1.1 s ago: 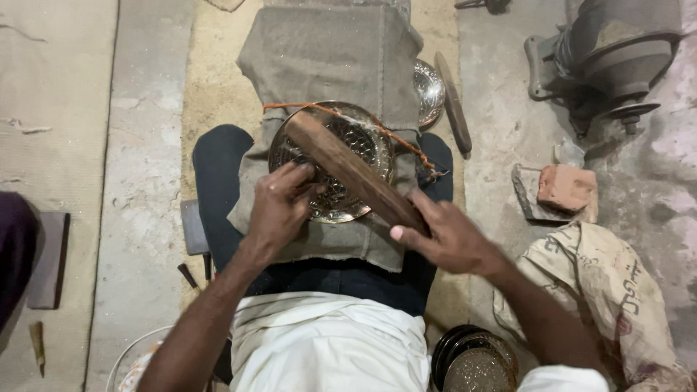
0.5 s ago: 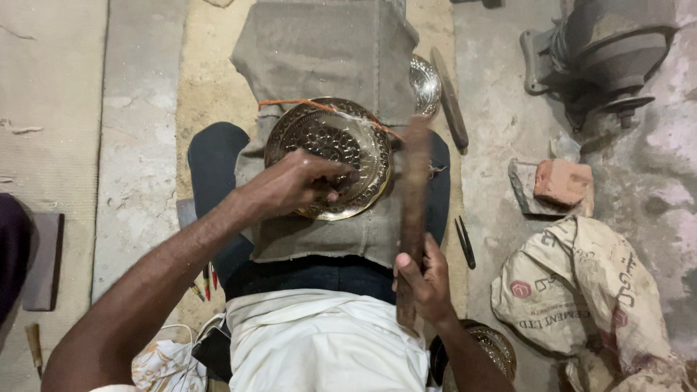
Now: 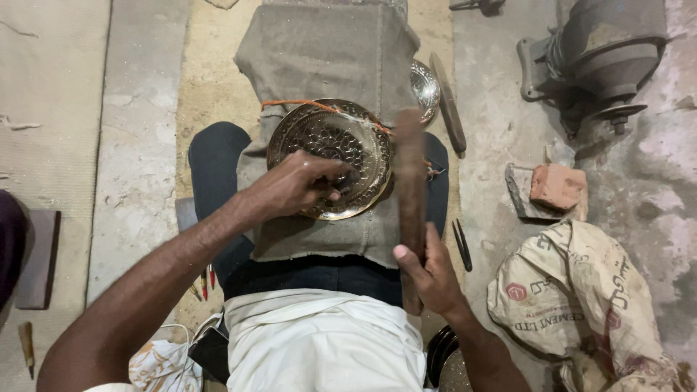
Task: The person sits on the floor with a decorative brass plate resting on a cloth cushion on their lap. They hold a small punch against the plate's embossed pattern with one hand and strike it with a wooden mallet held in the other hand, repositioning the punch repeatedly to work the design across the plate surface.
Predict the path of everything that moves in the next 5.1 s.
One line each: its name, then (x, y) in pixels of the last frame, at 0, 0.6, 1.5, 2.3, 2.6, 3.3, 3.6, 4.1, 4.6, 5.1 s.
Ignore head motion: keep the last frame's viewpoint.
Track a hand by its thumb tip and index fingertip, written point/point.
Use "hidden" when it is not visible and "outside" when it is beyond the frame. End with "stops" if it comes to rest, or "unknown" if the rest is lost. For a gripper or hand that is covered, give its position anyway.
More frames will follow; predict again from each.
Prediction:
wooden mallet stick: (411, 207) (402, 213) (418, 213) (400, 123) (411, 62) (428, 202) (441, 214) (428, 204) (426, 184) (396, 181)
small metal punch: (348, 174) (347, 172) (350, 175) (300, 128) (318, 151) (363, 179) (369, 184) (359, 171) (357, 171) (352, 171)
left hand: (337, 193)/(352, 174) (337, 192)/(351, 168) (331, 191)/(350, 174) (309, 154)/(310, 119) (321, 180)/(327, 148) (350, 189)/(373, 179) (349, 191)/(370, 183) (350, 195)/(366, 164) (350, 193)/(362, 164) (352, 188)/(365, 172)
right hand: (398, 249)/(402, 238) (398, 253)/(405, 228) (403, 262)/(411, 235) (382, 193)/(408, 166) (395, 134)/(427, 104) (422, 243)/(438, 218) (423, 251)/(439, 224) (428, 246)/(442, 219) (425, 220)/(440, 196) (418, 224)/(427, 198)

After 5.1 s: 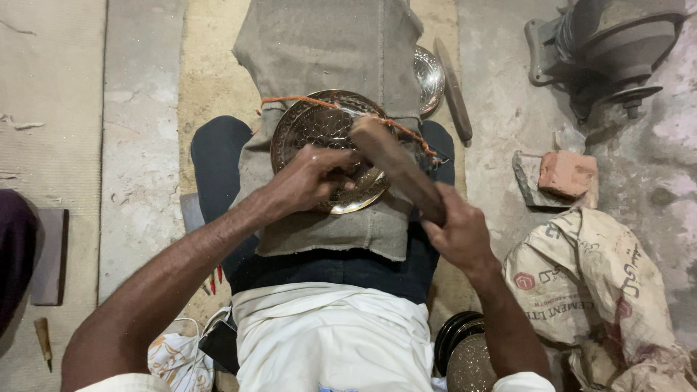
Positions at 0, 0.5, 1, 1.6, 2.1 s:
wooden mallet stick: (401, 172) (426, 167) (418, 174) (474, 157) (392, 155)
right hand: (423, 215)/(432, 189) (414, 213)/(429, 186) (418, 217)/(435, 190) (430, 190)/(448, 174) (432, 201)/(433, 157)

